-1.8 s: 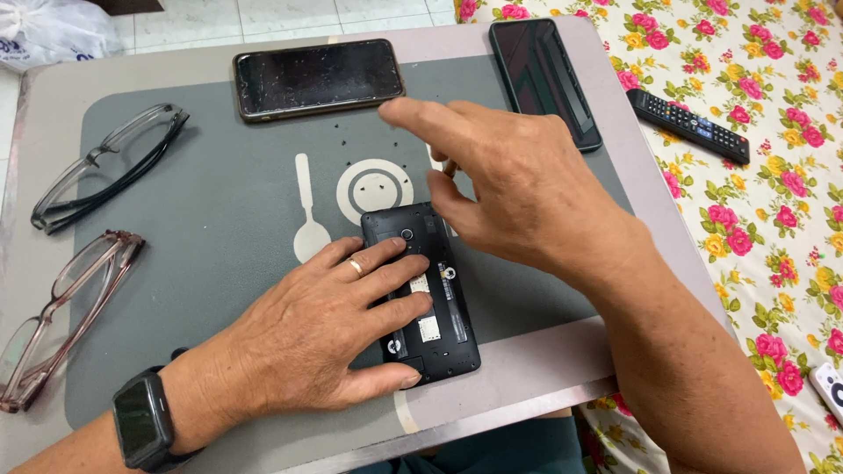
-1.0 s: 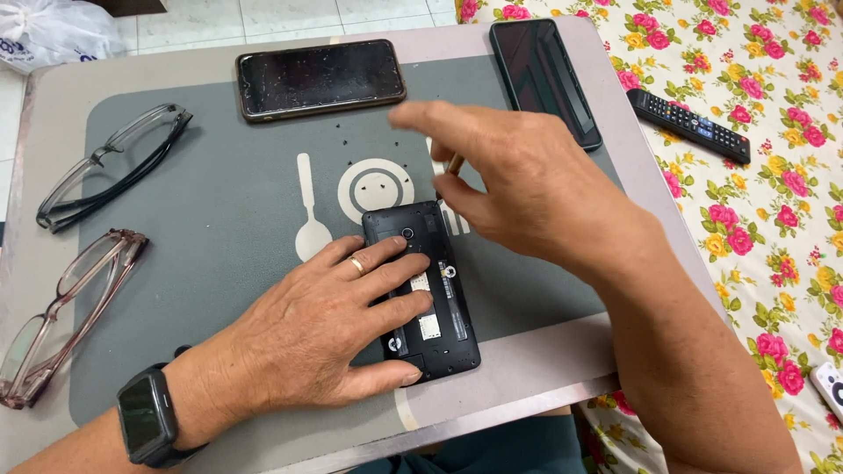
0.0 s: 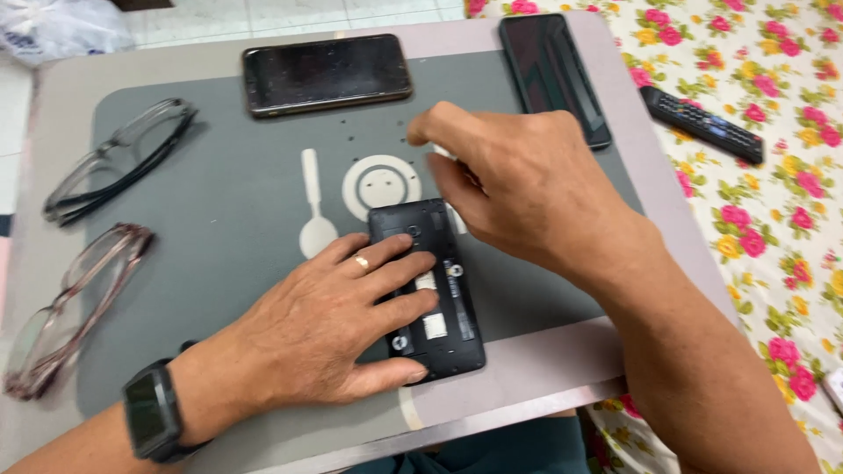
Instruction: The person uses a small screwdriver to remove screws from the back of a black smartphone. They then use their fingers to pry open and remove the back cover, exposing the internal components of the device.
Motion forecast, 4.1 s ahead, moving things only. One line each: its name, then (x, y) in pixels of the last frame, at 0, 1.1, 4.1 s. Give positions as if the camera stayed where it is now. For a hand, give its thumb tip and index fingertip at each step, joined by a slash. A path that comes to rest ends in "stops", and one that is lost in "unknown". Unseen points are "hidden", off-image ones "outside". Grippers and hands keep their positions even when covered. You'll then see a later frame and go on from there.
small brass screwdriver: (468, 172) (456, 179) (473, 148)
left hand: (422, 368)/(431, 301) (414, 394)/(430, 310) (370, 251)/(374, 238)
right hand: (446, 153)/(425, 142) (475, 151)/(426, 129) (471, 137)/(499, 165)

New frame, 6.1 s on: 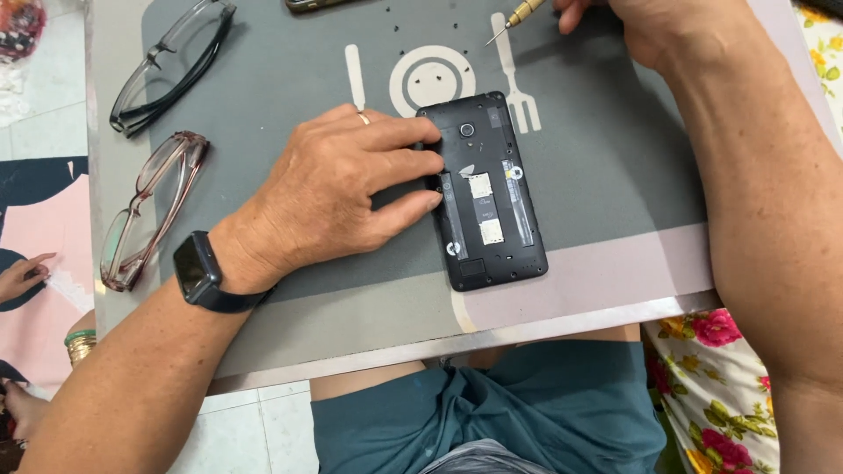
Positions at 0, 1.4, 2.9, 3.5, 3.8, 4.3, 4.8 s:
small brass screwdriver: (528, 8) hidden (634, 202) (632, 204) (629, 213) (630, 205) (569, 198)
left hand: (435, 187)/(437, 168) (454, 205)/(455, 170) (464, 231)/(465, 187) (464, 227)/(463, 189) (465, 225)/(463, 187) (463, 227)/(462, 190) (464, 246)/(468, 185)

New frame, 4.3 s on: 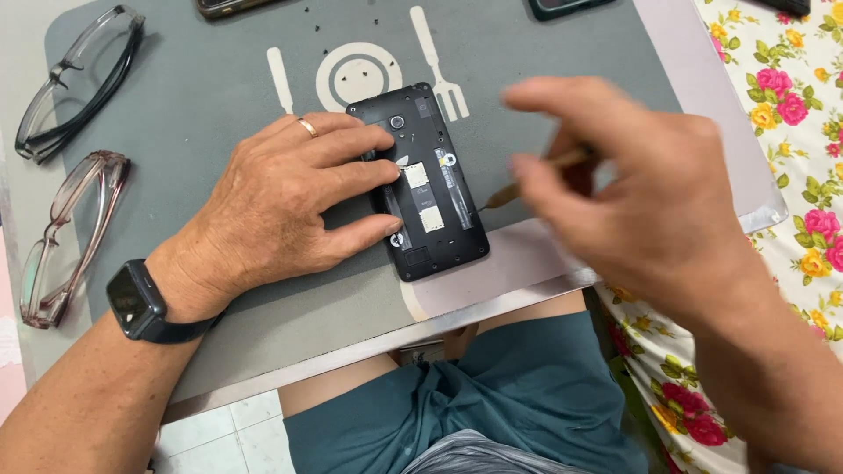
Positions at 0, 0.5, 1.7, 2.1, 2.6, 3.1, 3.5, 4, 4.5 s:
small brass screwdriver: (543, 171) (487, 171) hidden hidden hidden hidden hidden hidden hidden
left hand: (397, 214)/(390, 178) (402, 233)/(397, 173) (448, 256)/(415, 195) (446, 254)/(416, 195) (446, 266)/(420, 207) (449, 265)/(421, 207) (450, 268)/(420, 208) (449, 265)/(420, 208) (451, 278)/(419, 217)
right hand: (522, 158)/(508, 106) (456, 164)/(436, 118) (466, 124)/(432, 68) (471, 148)/(431, 97) (458, 140)/(409, 98) (452, 116)/(438, 83) (450, 126)/(429, 94) (453, 141)/(397, 105) (444, 126)/(420, 71)

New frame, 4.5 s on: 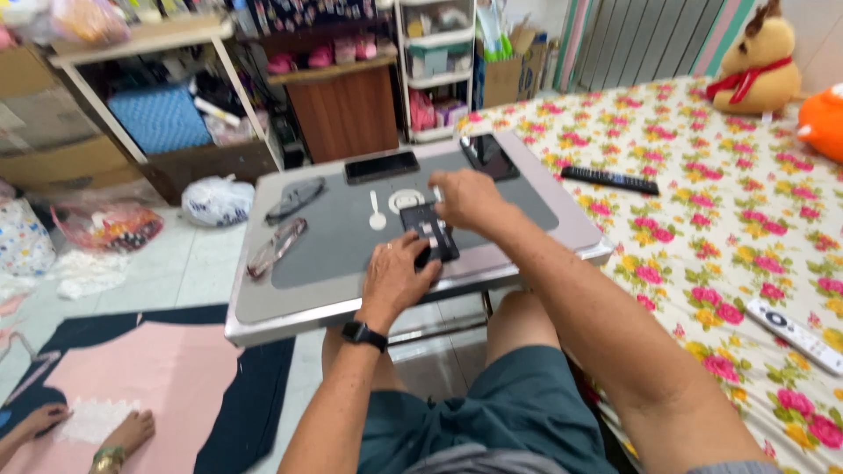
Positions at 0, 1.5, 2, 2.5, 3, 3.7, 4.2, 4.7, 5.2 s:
left hand: (440, 263)/(428, 244) (440, 259)/(427, 239) (439, 259)/(427, 239) (440, 258)/(426, 240) (438, 257)/(427, 238) (438, 257)/(429, 240) (436, 257)/(428, 241) (438, 261)/(431, 243) (401, 274)/(413, 256)

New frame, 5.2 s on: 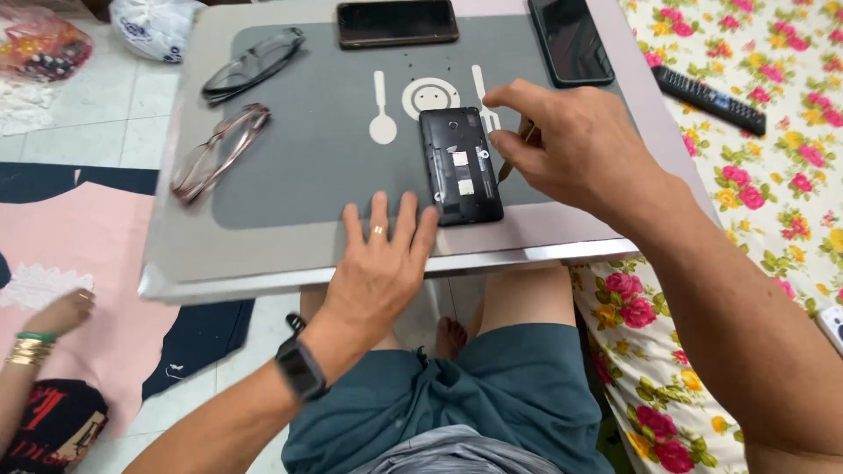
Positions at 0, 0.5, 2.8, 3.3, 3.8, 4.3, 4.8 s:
small brass screwdriver: (520, 138) hidden hidden hidden hidden hidden (498, 174)
left hand: (414, 233)/(435, 209) (423, 245)/(436, 217) (456, 219)/(459, 174) (454, 216)/(462, 169) (453, 215)/(455, 180) (455, 231)/(455, 186) (454, 235)/(458, 198)
right hand: (498, 134)/(489, 100) (501, 149)/(492, 135) unknown

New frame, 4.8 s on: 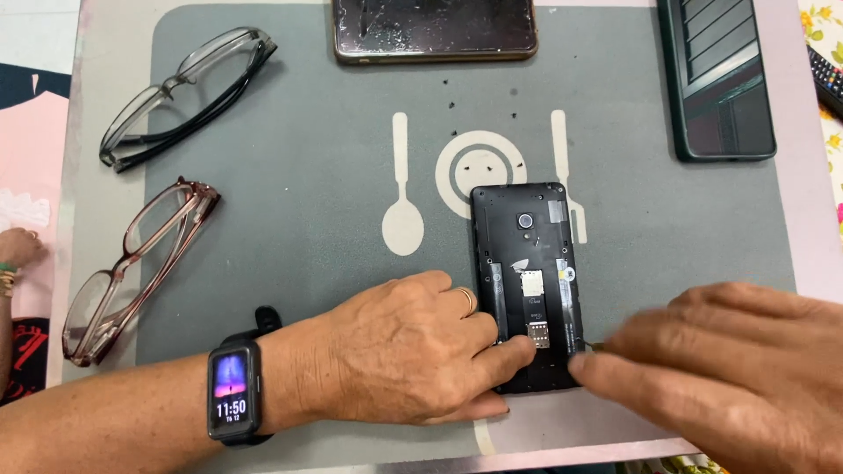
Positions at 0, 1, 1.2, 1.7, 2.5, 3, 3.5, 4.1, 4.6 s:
right hand: (638, 444)/(575, 356) (624, 435)/(583, 376) (628, 437)/(581, 338) (641, 375)/(578, 350) (629, 363)/(580, 333) (665, 343)/(584, 342) (639, 357)/(608, 359) (640, 462)/(581, 370) (619, 372)/(597, 330)

